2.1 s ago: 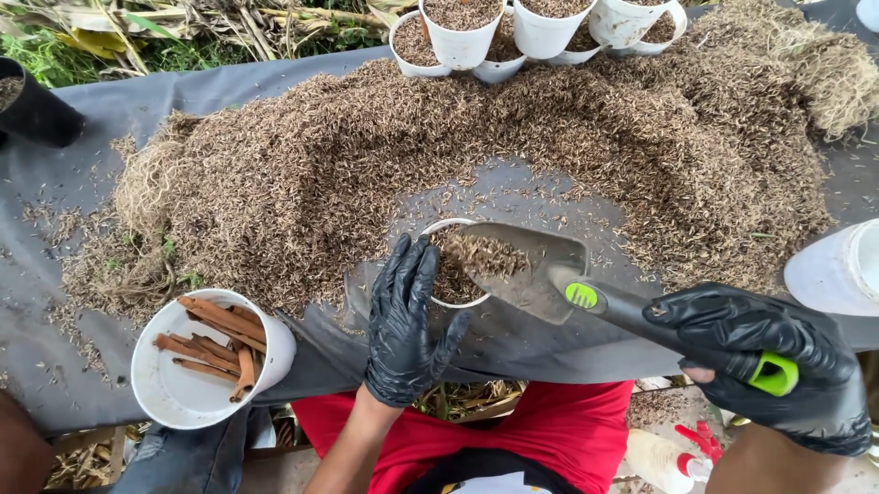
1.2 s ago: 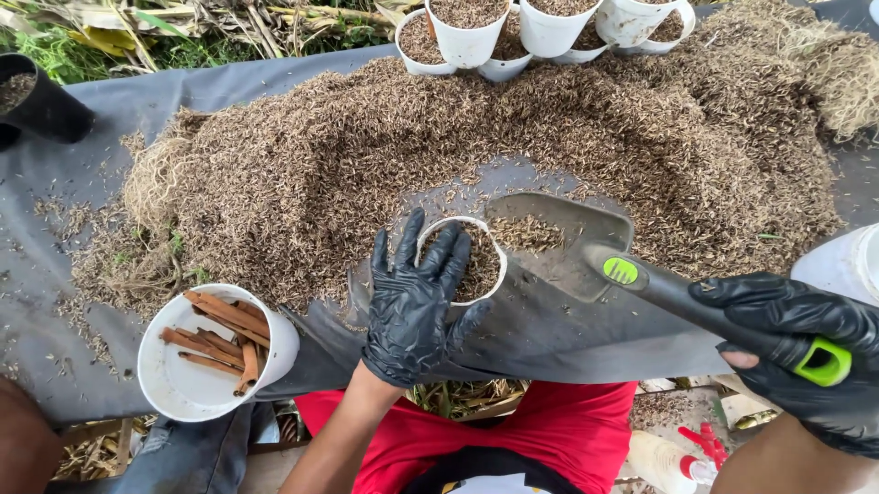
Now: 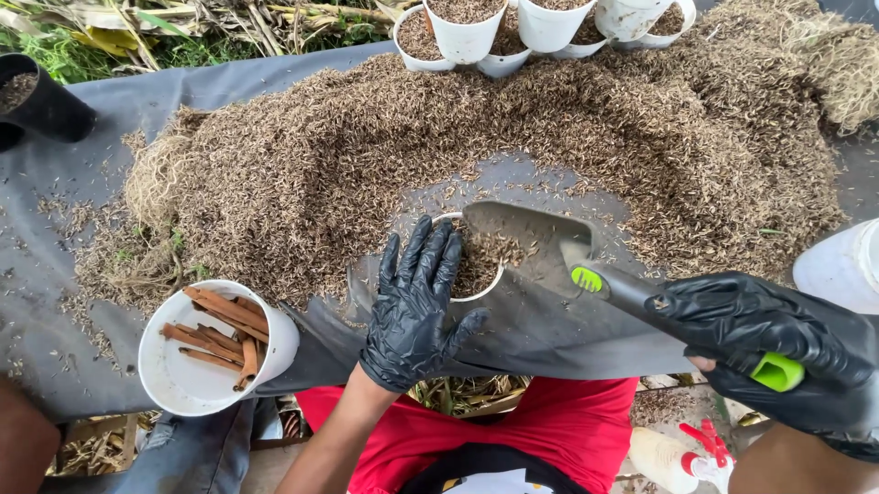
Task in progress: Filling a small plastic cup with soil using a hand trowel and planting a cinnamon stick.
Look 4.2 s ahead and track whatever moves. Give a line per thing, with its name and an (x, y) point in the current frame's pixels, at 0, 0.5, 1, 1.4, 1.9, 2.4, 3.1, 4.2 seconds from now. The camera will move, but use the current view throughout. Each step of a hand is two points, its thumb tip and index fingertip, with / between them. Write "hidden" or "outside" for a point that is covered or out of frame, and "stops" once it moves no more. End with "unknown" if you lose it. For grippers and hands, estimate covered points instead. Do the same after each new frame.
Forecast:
hand trowel with grey and green handle: (593, 281) (664, 210) (662, 199) (614, 227) (603, 220) (606, 208) stops
left hand: (490, 313)/(460, 236) (499, 316)/(491, 252) (489, 305)/(477, 239) (490, 307)/(473, 240) (498, 299)/(488, 234) (478, 318)/(467, 259) (472, 321)/(459, 257) (201, 329)/(183, 349)
right hand: (705, 372)/(715, 338) (720, 305)/(739, 282) (717, 292)/(733, 267) (653, 298)/(690, 276) (631, 278)/(650, 253) (622, 269)/(651, 240) (473, 330)/(465, 264) (542, 287)/(536, 293)

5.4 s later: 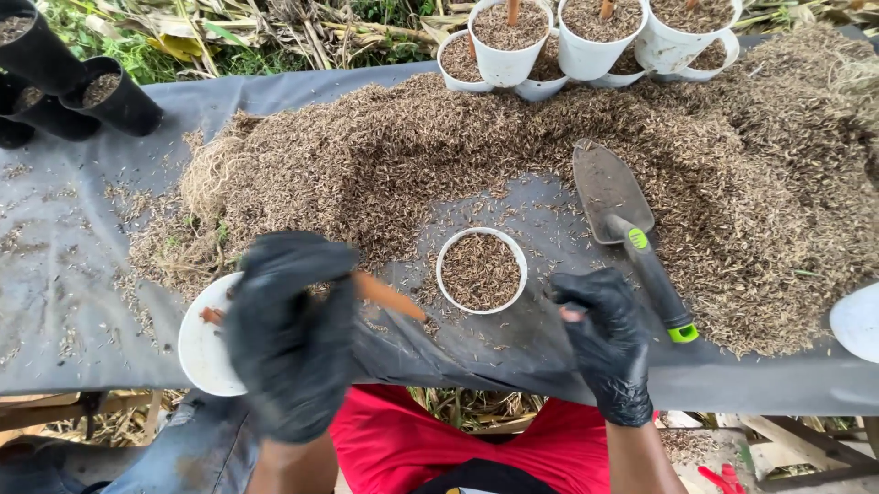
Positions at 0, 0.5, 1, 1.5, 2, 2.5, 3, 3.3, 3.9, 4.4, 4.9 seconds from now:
cinnamon stick: (378, 292) (542, 262) (511, 256) (519, 255) (515, 269) (510, 260) (507, 263) (498, 264) (491, 259) stops
left hand: (348, 276)/(339, 269) (466, 260)/(472, 231) (483, 309)/(473, 262) (478, 310)/(474, 266) (477, 310)/(460, 256) stops
right hand: (558, 305)/(562, 281) (524, 268)/(526, 251) (493, 258)/(496, 250) (507, 249)/(503, 245) (502, 267)/(494, 263) (502, 267)/(491, 260) (494, 267)/(484, 261) (485, 266)/(475, 263) (474, 265)/(472, 264) (479, 270)/(474, 268) (473, 274)/(472, 267)

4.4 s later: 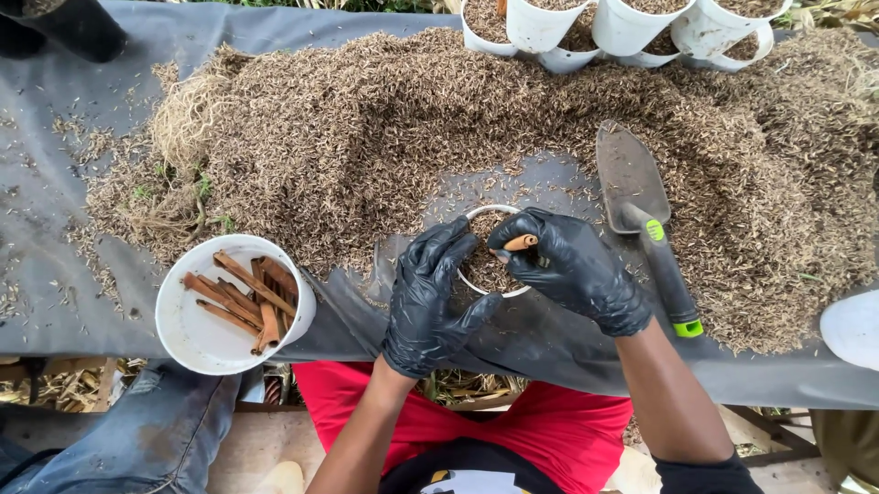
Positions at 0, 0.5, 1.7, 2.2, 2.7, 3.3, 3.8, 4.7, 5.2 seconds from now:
left hand: (500, 294)/(478, 234) (501, 294)/(479, 234) (496, 290)/(477, 235) (490, 290)/(481, 232) (492, 274)/(507, 225) (500, 298)/(497, 230) (496, 332)/(499, 269) (491, 292)/(489, 232) (504, 301)/(501, 224)
right hand: (505, 251)/(500, 248) (496, 254)/(496, 247) (492, 252)/(498, 238) (538, 265)/(531, 237) (554, 278)/(530, 232) (627, 199)/(551, 201) (637, 201)/(548, 218) (553, 287)/(534, 219) (635, 252)/(662, 216)

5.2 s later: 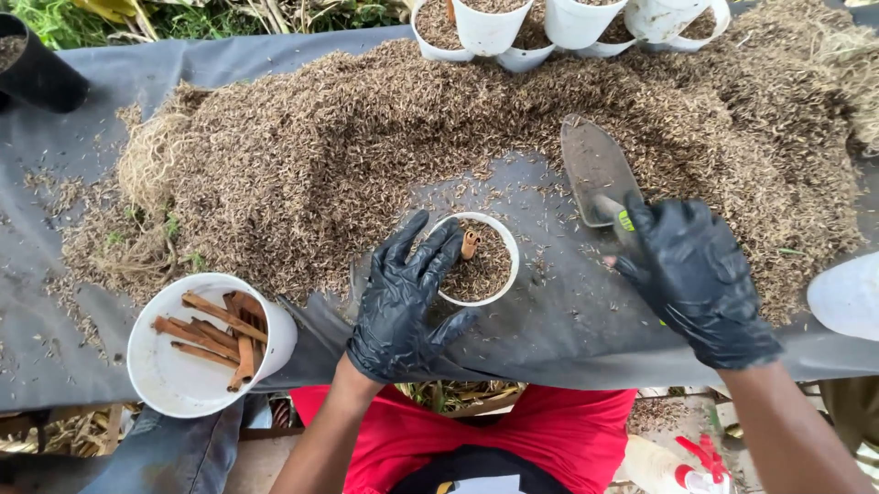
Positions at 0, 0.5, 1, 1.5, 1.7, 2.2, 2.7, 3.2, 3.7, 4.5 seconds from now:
hand trowel with grey and green handle: (625, 218) (622, 241) (662, 208) (636, 236) (622, 249) (593, 241) (610, 222) (660, 232) (664, 207) (605, 256)
left hand: (474, 310)/(462, 234) (469, 310)/(450, 242) (458, 316)/(448, 265) (461, 308)/(446, 252) (470, 304)/(441, 236) (476, 304)/(442, 226) (477, 303)/(450, 233) (469, 301)/(465, 259) (467, 296)/(444, 235) (488, 307)/(442, 232)
right hand: (604, 246)/(627, 208) (646, 276)/(637, 229) (690, 243)/(695, 202) (695, 276)/(672, 223) (687, 274)/(655, 231) (679, 242)/(620, 214) (659, 240)/(678, 227) (706, 262)/(706, 222) (695, 241)/(721, 211) (687, 267)/(636, 240)

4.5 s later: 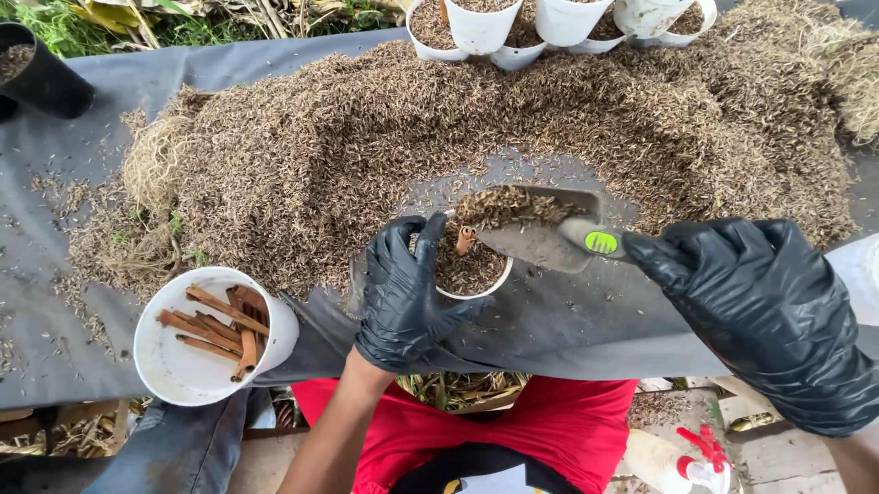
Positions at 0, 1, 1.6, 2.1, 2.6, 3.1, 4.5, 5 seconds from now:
hand trowel with grey and green handle: (597, 242) (600, 243) (561, 240) (604, 226) (592, 242) (671, 212) (645, 194) (616, 241)
left hand: (486, 297)/(439, 223) (476, 292)/(441, 218) (482, 293)/(427, 214) (471, 300)/(437, 229) (463, 285)/(441, 215) (458, 295)/(449, 234) (466, 289)/(455, 217) (469, 288)/(448, 211)
right hand: (678, 251)/(628, 226) (689, 257)/(615, 227) (627, 254)/(603, 242) (660, 237)/(643, 209) (655, 247)/(623, 226) (696, 238)/(694, 203) (671, 226)/(689, 184) (665, 273)/(681, 233)

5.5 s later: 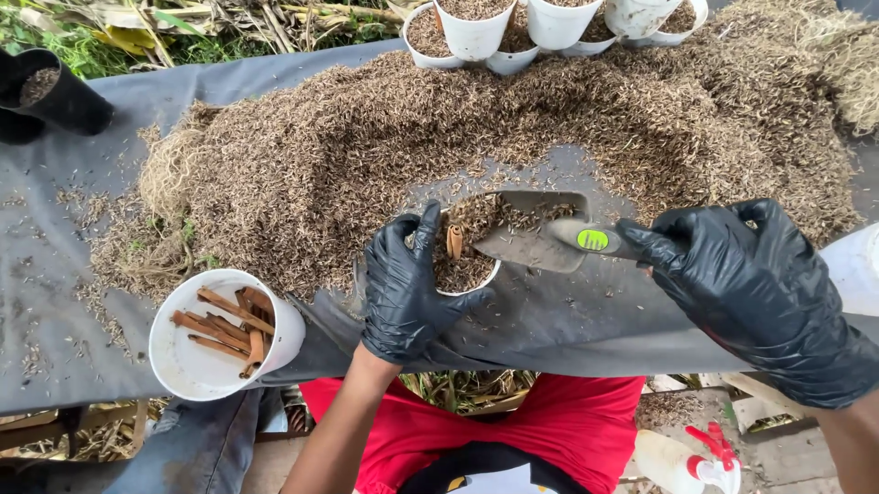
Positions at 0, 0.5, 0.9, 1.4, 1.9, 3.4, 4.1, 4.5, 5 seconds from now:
hand trowel with grey and green handle: (591, 239) (603, 246) (607, 242) (620, 254) (615, 259) (626, 253) (613, 248) (619, 246) (653, 254)
left hand: (492, 287)/(434, 205) (483, 295)/(436, 212) (473, 291)/(445, 210) (478, 312)/(462, 219) (470, 306)/(458, 225) (468, 306)/(450, 215) (474, 300)/(466, 214) (477, 291)/(465, 210) (472, 285)/(468, 214)
right hand: (680, 240)/(622, 220) (677, 251)/(632, 219) (689, 236)/(635, 217) (696, 264)/(694, 241) (689, 285)/(661, 241) (682, 286)/(672, 241) (679, 251)/(652, 229) (694, 255)/(650, 219) (711, 293)/(700, 241)

